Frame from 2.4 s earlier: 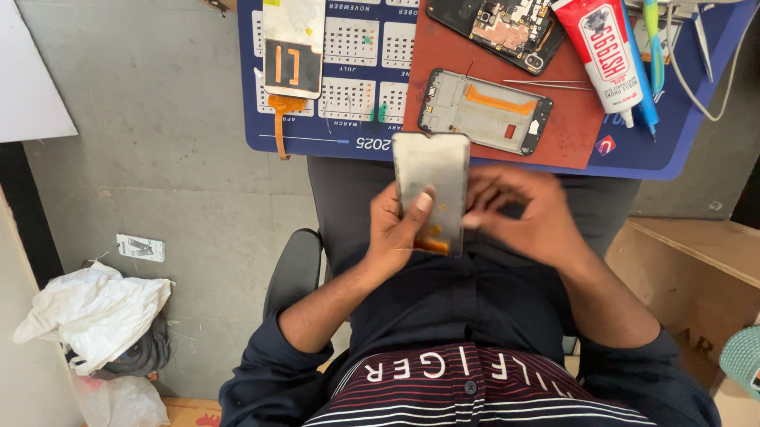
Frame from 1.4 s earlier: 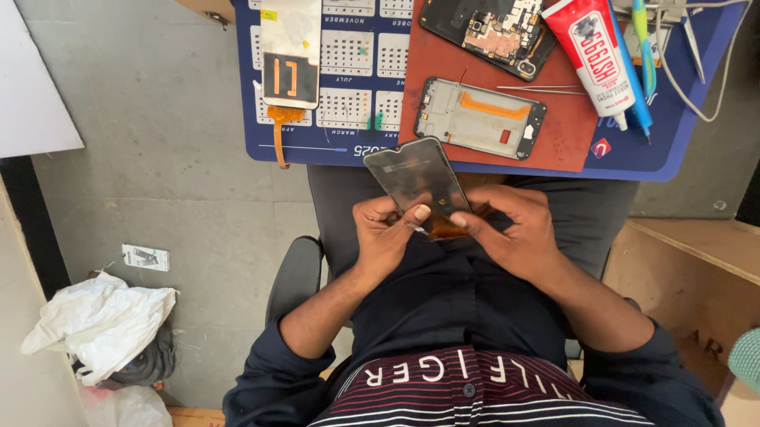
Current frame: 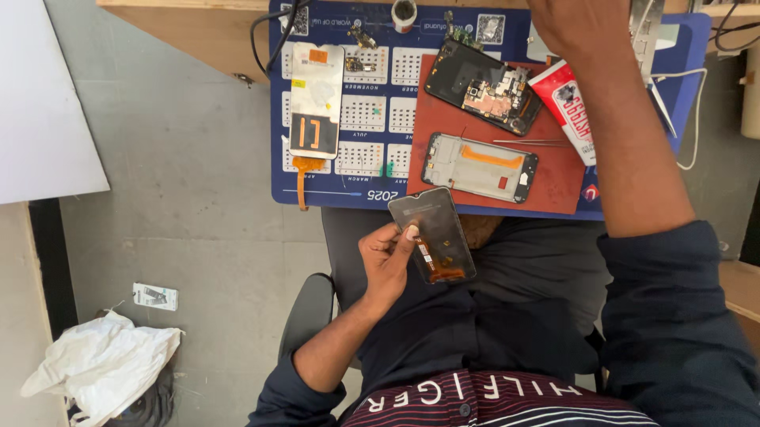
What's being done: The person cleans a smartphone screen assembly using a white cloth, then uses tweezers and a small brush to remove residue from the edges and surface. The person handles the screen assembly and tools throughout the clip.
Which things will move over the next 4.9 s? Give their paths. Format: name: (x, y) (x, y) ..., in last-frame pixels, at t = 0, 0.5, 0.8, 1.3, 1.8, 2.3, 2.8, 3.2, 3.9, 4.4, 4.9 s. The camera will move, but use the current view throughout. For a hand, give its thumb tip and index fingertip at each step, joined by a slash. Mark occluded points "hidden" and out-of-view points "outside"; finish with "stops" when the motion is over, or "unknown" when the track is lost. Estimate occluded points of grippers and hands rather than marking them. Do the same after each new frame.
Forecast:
phone screen assembly with silver back and orange flex cable: (432, 235) (433, 239) (433, 239) (450, 259) (469, 257) (474, 251) (474, 257) (473, 260) (469, 262) stops
left hand: (413, 229)/(422, 227) (412, 230)/(422, 233) (412, 229)/(419, 244) (439, 247)/(432, 262) (457, 265)/(454, 256) (449, 256)/(449, 246) (451, 261)/(452, 250) (448, 265)/(449, 258) (445, 264)/(446, 260) (456, 269)/(454, 259) (452, 272)/(448, 261)

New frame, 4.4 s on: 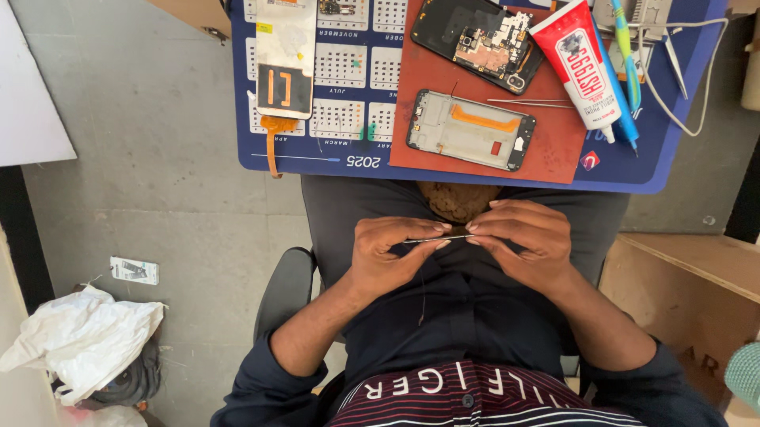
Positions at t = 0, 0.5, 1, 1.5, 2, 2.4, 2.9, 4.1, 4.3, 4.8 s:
phone screen assembly with silver back and orange flex cable: (455, 237) (455, 236) (455, 237) (438, 238) (421, 251) (439, 271) (431, 260) (420, 241) stops
long metal tweezers: (532, 103) (532, 103) (532, 103) (532, 103) (532, 103) (533, 101) (592, 102) (488, 241) stops
left hand: (443, 242)/(440, 231) (438, 244)/(434, 232) (436, 244)/(432, 231) (416, 229)/(420, 218) (403, 214)/(408, 214) (446, 242)/(447, 234) (429, 232)/(426, 227) (406, 228)/(391, 235) stops
right hand: (470, 237)/(477, 228) (472, 234)/(478, 227) (474, 235)/(479, 227) (462, 243)/(466, 235) (451, 257)/(447, 245) (559, 104)/(547, 94) (574, 88)/(575, 87) (445, 236)/(461, 223) stops

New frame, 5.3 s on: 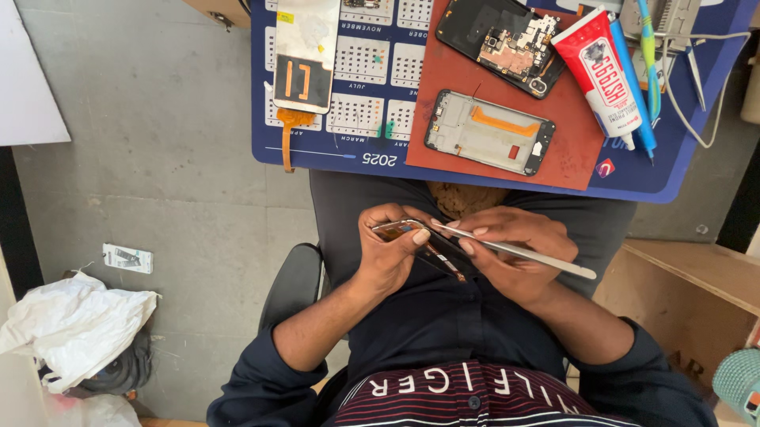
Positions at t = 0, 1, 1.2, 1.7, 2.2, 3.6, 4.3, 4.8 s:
long metal tweezers: (514, 250) (507, 251) (509, 253) (507, 256) (509, 259) (510, 259) (507, 260) (503, 262)

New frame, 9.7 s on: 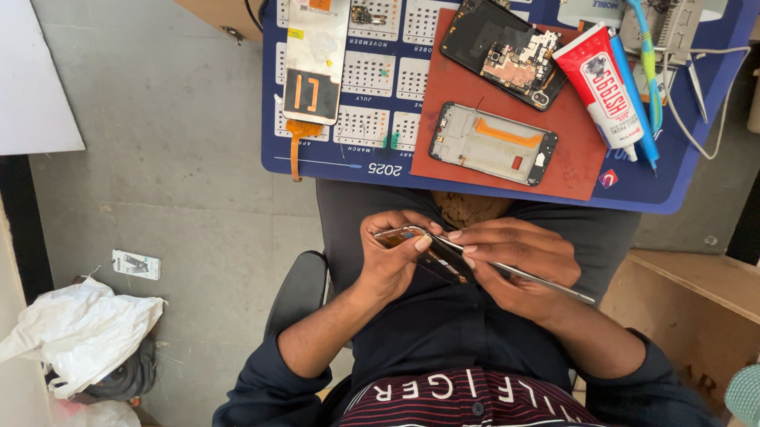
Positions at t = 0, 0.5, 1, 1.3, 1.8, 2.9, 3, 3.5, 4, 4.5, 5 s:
phone screen assembly with silver back and orange flex cable: (433, 254) (433, 253) (433, 253) (439, 255) (453, 289) (448, 304) (447, 304) (445, 303) stops
long metal tweezers: (513, 269) (515, 268) (515, 266) (524, 266) (589, 255) (553, 260) (555, 263) (549, 266) (546, 270) (539, 283) (530, 301)
left hand: (425, 239)/(410, 244) (425, 238)/(410, 243) (427, 238)/(413, 244) (431, 237)/(416, 242) (465, 254)/(460, 247) (463, 272)/(465, 263) (461, 273)/(464, 265) (460, 273)/(459, 266) (457, 275)/(454, 268) (454, 275)/(450, 270) (452, 277)/(448, 271)
right hand: (469, 257)/(472, 249) (473, 258)/(472, 249) (465, 253)/(468, 243) (482, 254)/(489, 244) (527, 252)/(539, 243) (505, 261)/(514, 261) (506, 263)/(515, 264) (500, 270)/(507, 268) (498, 276)/(502, 272) (490, 293)/(497, 291) (488, 314)/(496, 308)

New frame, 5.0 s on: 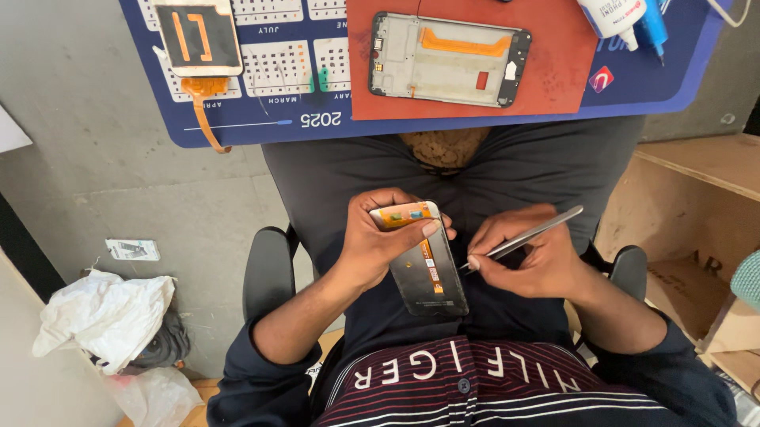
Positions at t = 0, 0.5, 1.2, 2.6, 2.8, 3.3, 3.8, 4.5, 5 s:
phone screen assembly with silver back and orange flex cable: (422, 259) (428, 252) (406, 234) (393, 226) (392, 226) (390, 224) (392, 225) (381, 220) (376, 217)
long metal tweezers: (522, 238) (551, 228) (518, 230) (510, 242) (513, 245) (506, 247) stops
left hand: (432, 226)/(426, 220) (447, 266)/(448, 251) (427, 248)/(420, 229) (415, 237)/(411, 216) (415, 238)/(411, 215) (413, 237)/(408, 216) (415, 239)/(415, 218) (403, 230)/(403, 212) (399, 227)/(397, 208)
right hand: (477, 259)/(484, 252) (498, 245)/(502, 237) (471, 250)/(474, 241) (464, 268)/(466, 261) (466, 265)/(468, 260) (461, 269)/(462, 264) (462, 266)/(465, 263) (460, 259)/(459, 253) (457, 266)/(458, 260)

